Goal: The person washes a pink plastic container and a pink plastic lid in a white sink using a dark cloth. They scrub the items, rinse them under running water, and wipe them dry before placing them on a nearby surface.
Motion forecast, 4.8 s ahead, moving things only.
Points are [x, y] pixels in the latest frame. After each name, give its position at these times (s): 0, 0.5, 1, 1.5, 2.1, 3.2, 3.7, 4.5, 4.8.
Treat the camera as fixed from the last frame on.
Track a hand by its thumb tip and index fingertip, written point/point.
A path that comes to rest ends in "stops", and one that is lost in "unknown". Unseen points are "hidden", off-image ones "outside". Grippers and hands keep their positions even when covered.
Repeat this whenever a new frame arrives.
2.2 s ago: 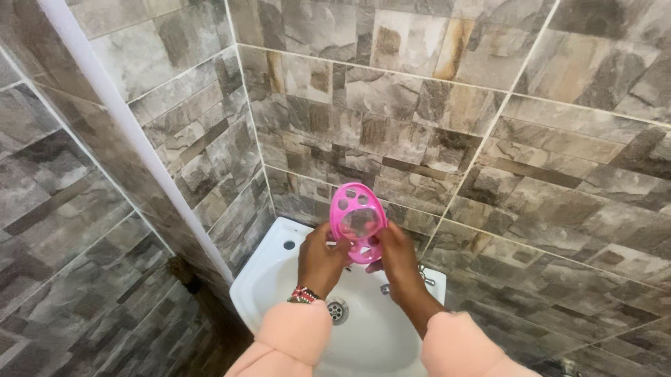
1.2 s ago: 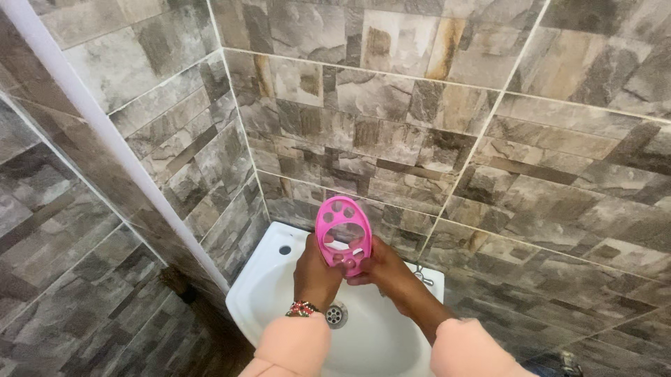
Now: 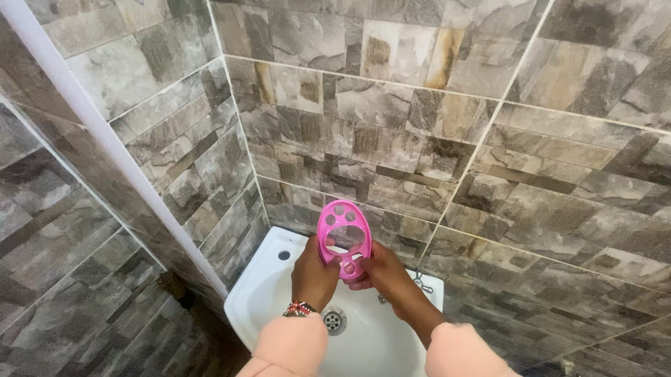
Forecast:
pink oval plastic lid with holes: [344, 240] [346, 235] [362, 235] [363, 249] [361, 247] [361, 257] [355, 259] [352, 259] [367, 246]
left hand: [336, 259]/[329, 244] [335, 259]/[325, 231] [351, 256]/[317, 223] [352, 269]/[310, 235] [350, 267]/[314, 238] [351, 270]/[331, 229] [363, 266]/[338, 218] [319, 238]/[332, 237] [340, 241]/[345, 224]
right hand: [359, 259]/[349, 254] [357, 258]/[349, 246] [377, 249]/[369, 249] [378, 268]/[375, 268] [376, 263]/[371, 263] [377, 264]/[370, 266] [359, 276]/[357, 261] [380, 264]/[373, 251] [384, 259]/[376, 248]

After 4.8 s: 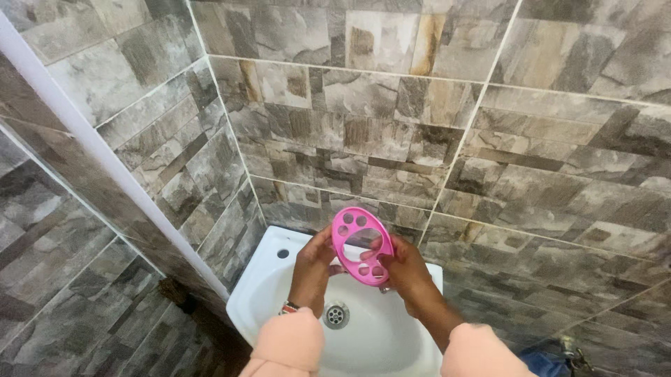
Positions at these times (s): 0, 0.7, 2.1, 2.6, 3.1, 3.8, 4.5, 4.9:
pink oval plastic lid with holes: [363, 246] [358, 237] [329, 327] [341, 337] [334, 336] [359, 335] [380, 325] [354, 318]
left hand: [336, 243]/[339, 227] [370, 275]/[328, 221] [320, 304]/[324, 298] [323, 313]/[328, 310] [315, 316]/[320, 318] [343, 303]/[346, 300] [368, 303]/[376, 309] [407, 283]/[398, 267]
right hand: [380, 258]/[372, 248] [376, 239]/[365, 240] [415, 301]/[425, 290] [398, 324]/[388, 328] [371, 294]/[367, 295] [366, 301]/[362, 313] [392, 313]/[395, 304] [377, 313]/[368, 314]

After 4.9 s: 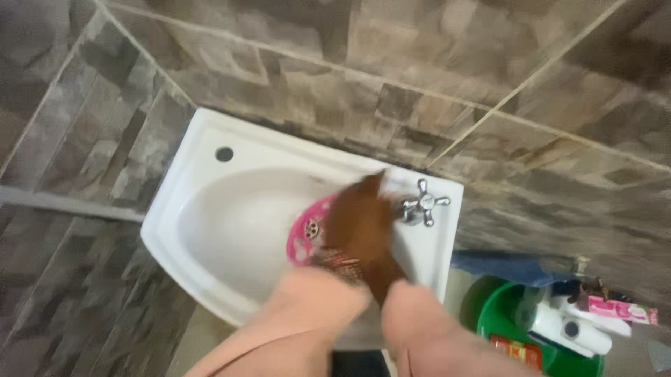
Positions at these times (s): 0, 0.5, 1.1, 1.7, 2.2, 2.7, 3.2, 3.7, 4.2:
pink oval plastic lid with holes: [312, 229] [311, 228] [309, 224] [325, 202] [312, 270] [312, 270] [298, 287] [322, 243] [516, 180]
chrome cross-shaped tap handle: [427, 202] [430, 196] [415, 221] stops
left hand: [392, 199]/[382, 173] [423, 215]/[415, 171] [276, 223]/[273, 215] [251, 218]/[227, 187] [240, 213]/[201, 188] [243, 215]/[220, 193] [257, 220]/[243, 205] [238, 216]/[202, 171] [456, 200]/[451, 190]
right hand: [343, 227]/[331, 224] [346, 252]/[345, 240] [301, 237]/[301, 223] [324, 241]/[321, 225] [303, 277]/[313, 270] [300, 282]/[314, 246] [287, 293]/[306, 270] [353, 217]/[352, 206] [621, 144]/[557, 132]

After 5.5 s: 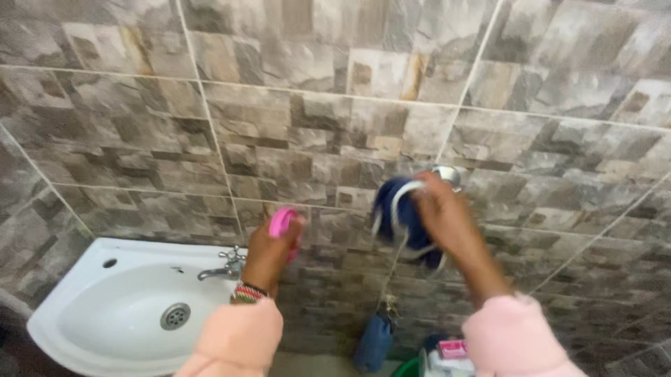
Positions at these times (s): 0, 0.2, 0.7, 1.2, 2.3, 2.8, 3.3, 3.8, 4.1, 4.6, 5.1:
pink oval plastic lid with holes: [285, 230] [260, 230] [165, 235] [119, 265] [205, 240] [159, 258] [168, 251] [165, 267] [133, 264] [162, 280] [183, 237]
dark blue cloth with white trim: [404, 221] [337, 275] [233, 264] [185, 277] [236, 264] [231, 232] [218, 223] [232, 218] [230, 227] [204, 274] [221, 251]
left hand: [303, 221]/[298, 228] [295, 243]/[269, 223] [175, 249]/[175, 223] [114, 253]/[144, 239] [216, 229]/[229, 228] [156, 278]/[168, 260] [157, 280]/[171, 248] [141, 296]/[135, 239] [117, 270]/[137, 258] [158, 292]/[160, 268] [161, 275]/[169, 271]
right hand: [416, 191]/[413, 178] [344, 210]/[340, 209] [225, 195]/[240, 201] [187, 254]/[178, 244] [214, 283]/[237, 209] [243, 209]/[237, 213] [193, 216]/[191, 227] [206, 218]/[210, 222] [236, 208]/[227, 210] [181, 271]/[190, 235] [204, 237]/[212, 224]

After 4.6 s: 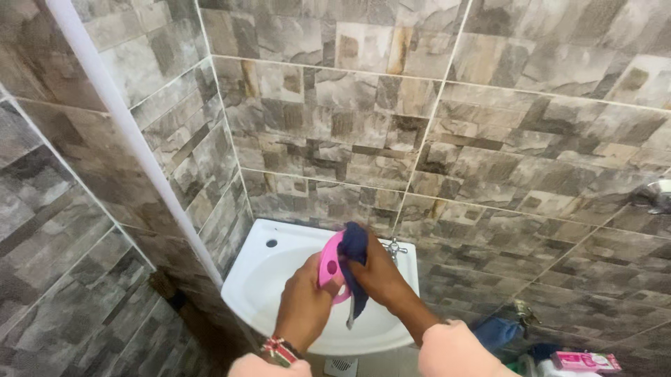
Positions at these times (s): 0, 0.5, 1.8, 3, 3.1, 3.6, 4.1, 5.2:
pink oval plastic lid with holes: [334, 267] [349, 228] [336, 256] [330, 244] [330, 243] [336, 238] [344, 233] [321, 269]
dark blue cloth with white trim: [355, 264] [364, 243] [354, 237] [339, 246] [343, 250] [356, 236] [373, 231] [326, 246]
left hand: [339, 278]/[334, 256] [346, 263]/[343, 260] [334, 267]/[322, 259] [324, 280]/[320, 274] [324, 281]/[323, 271] [326, 271]/[330, 264] [334, 248]/[325, 232] [324, 266]/[328, 263]
right hand: [347, 260]/[351, 226] [362, 229]/[364, 217] [341, 241]/[347, 219] [323, 229]/[341, 207] [339, 226]/[341, 212] [344, 225]/[352, 213] [363, 219]/[364, 205] [338, 258]/[324, 235]

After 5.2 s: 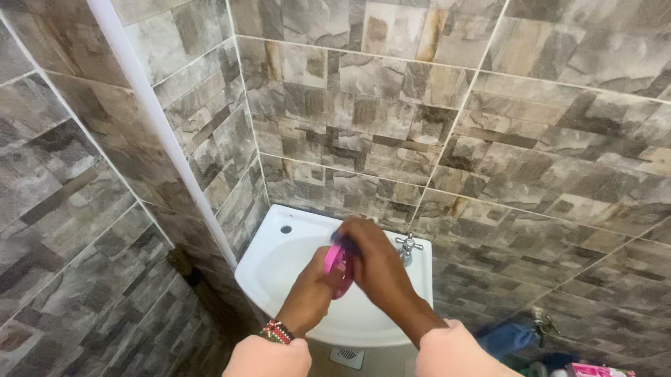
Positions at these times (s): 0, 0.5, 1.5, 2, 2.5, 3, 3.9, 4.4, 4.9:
pink oval plastic lid with holes: [339, 268] [345, 260] [338, 261] [343, 252] [344, 252] [360, 251] [371, 276] [374, 255] [369, 238]
dark blue cloth with white trim: [345, 245] [371, 269] [368, 263] [377, 244] [351, 274] [385, 272] [385, 272] [385, 262] [384, 254]
left hand: [341, 265]/[345, 262] [331, 246]/[344, 256] [323, 242]/[338, 250] [322, 243]/[343, 234] [341, 240]/[354, 242] [332, 254]/[345, 255] [363, 270]/[368, 263] [360, 267]/[346, 243] [362, 247]/[353, 241]
right hand: [356, 257]/[343, 234] [365, 245]/[366, 232] [372, 264]/[350, 240] [375, 234]/[381, 215] [346, 294]/[348, 255] [386, 241]/[378, 243] [381, 265]/[385, 254] [383, 252]/[381, 249] [381, 238]/[381, 236]

